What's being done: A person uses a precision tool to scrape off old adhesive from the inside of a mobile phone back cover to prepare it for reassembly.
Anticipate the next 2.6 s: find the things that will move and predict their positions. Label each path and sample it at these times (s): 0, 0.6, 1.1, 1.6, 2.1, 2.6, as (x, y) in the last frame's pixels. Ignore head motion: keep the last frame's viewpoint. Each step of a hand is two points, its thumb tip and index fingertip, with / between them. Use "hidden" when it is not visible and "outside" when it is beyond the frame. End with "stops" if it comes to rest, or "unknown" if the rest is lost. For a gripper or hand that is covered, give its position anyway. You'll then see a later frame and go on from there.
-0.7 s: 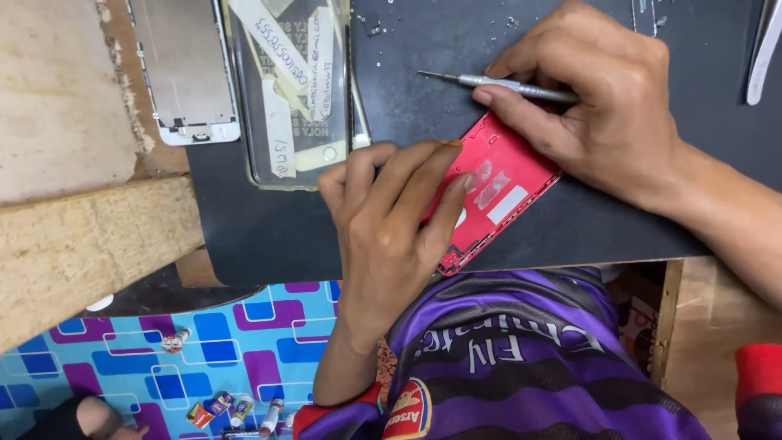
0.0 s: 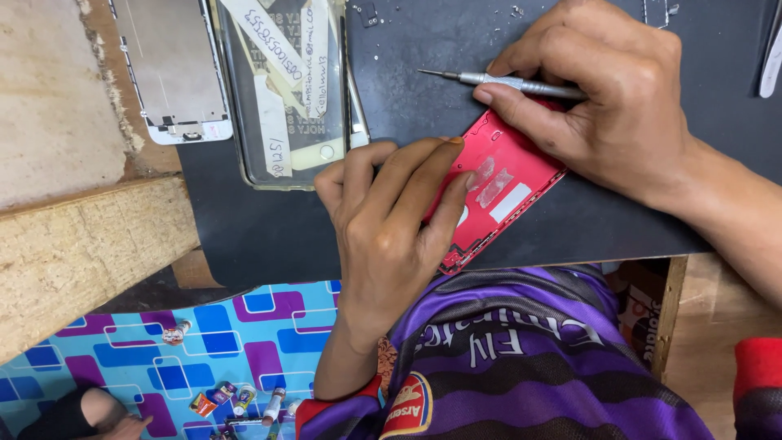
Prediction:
silver precision screwdriver: (502, 83) (512, 77) (513, 76) (516, 84) (506, 131) (506, 133)
left hand: (471, 177)/(460, 147) (470, 176)/(459, 147) (468, 176)/(457, 147) (459, 171)/(447, 140) (421, 148)/(411, 129) (419, 151)/(410, 136)
right hand: (487, 82)/(506, 74) (494, 85)/(512, 72) (494, 82)/(510, 75) (498, 90)/(516, 77) (487, 137)/(506, 119) (486, 140)/(505, 120)

